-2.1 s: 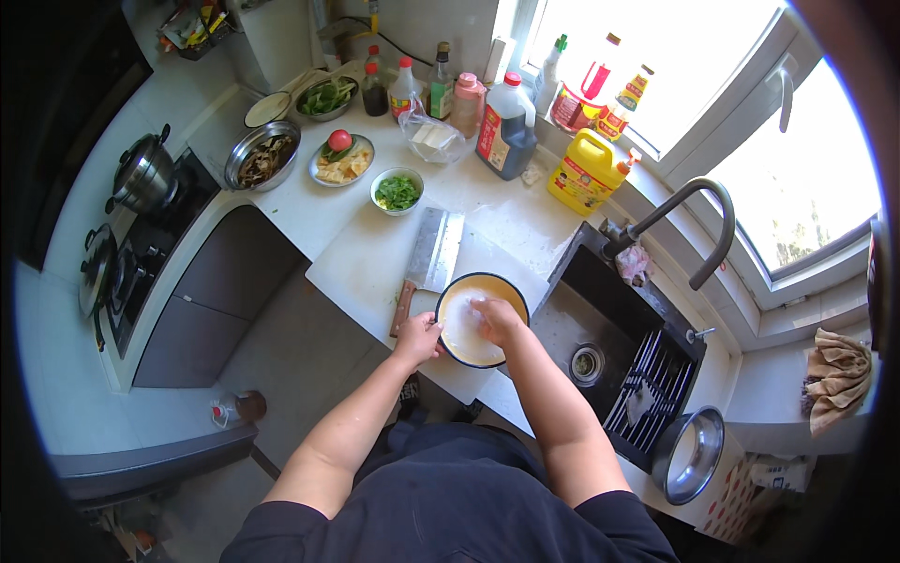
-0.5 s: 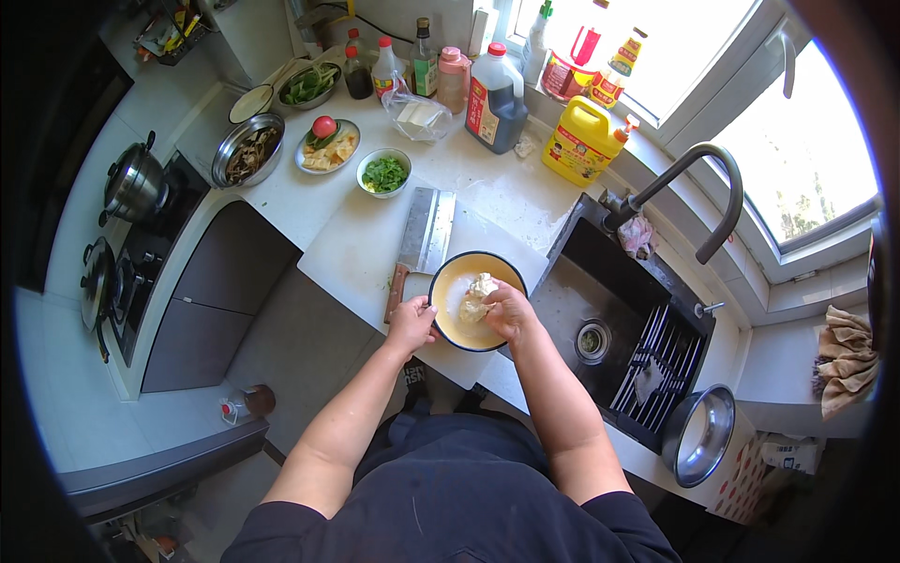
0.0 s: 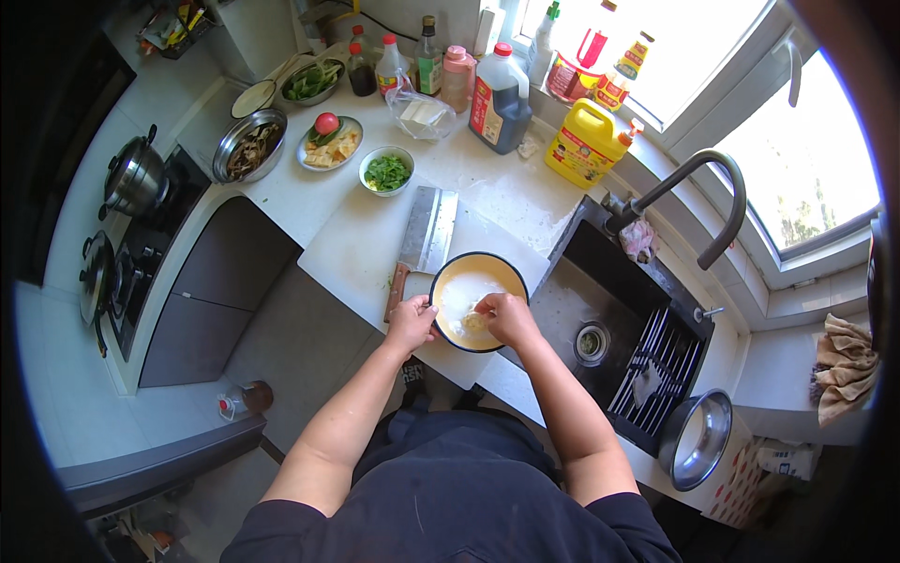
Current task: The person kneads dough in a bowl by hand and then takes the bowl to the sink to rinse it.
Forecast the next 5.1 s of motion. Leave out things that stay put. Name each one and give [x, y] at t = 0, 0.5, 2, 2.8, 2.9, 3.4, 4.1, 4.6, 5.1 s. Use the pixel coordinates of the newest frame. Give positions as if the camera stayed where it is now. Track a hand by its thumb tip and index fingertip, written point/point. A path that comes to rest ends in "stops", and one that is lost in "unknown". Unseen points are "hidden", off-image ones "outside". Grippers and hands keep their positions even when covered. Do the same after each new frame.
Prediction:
white dough lump: [475, 318] [470, 304] [465, 305] [470, 303] [471, 298] [475, 293] [463, 305] [472, 293] [487, 295]
right hand: [487, 311]/[481, 308] [479, 303]/[475, 308] [470, 294]/[460, 294] [472, 291]/[465, 291] [473, 286]/[465, 286] [476, 289]/[472, 284] [461, 300]/[455, 296] [477, 292]/[473, 289] [486, 293]/[481, 291]

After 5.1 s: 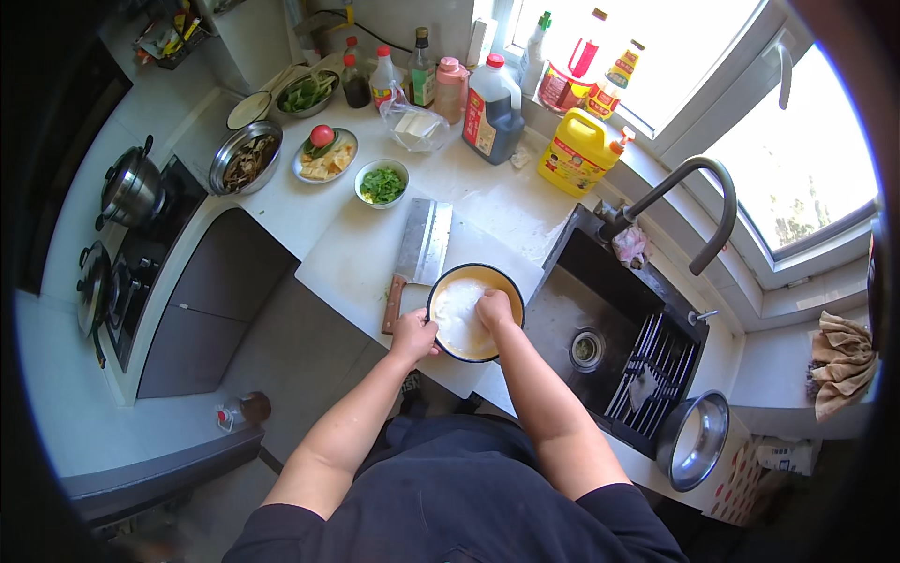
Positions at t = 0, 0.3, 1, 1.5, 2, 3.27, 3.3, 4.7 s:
white dough lump: [482, 304] [463, 304] [465, 317] [456, 312] [456, 301] [456, 301] [455, 296] [466, 304]
right hand: [481, 302]/[477, 300] [471, 302]/[469, 299] [469, 325]/[470, 326] [453, 304]/[448, 309] [461, 305]/[460, 306] [455, 312]/[450, 291] [456, 306]/[452, 286] [468, 312]/[467, 302]

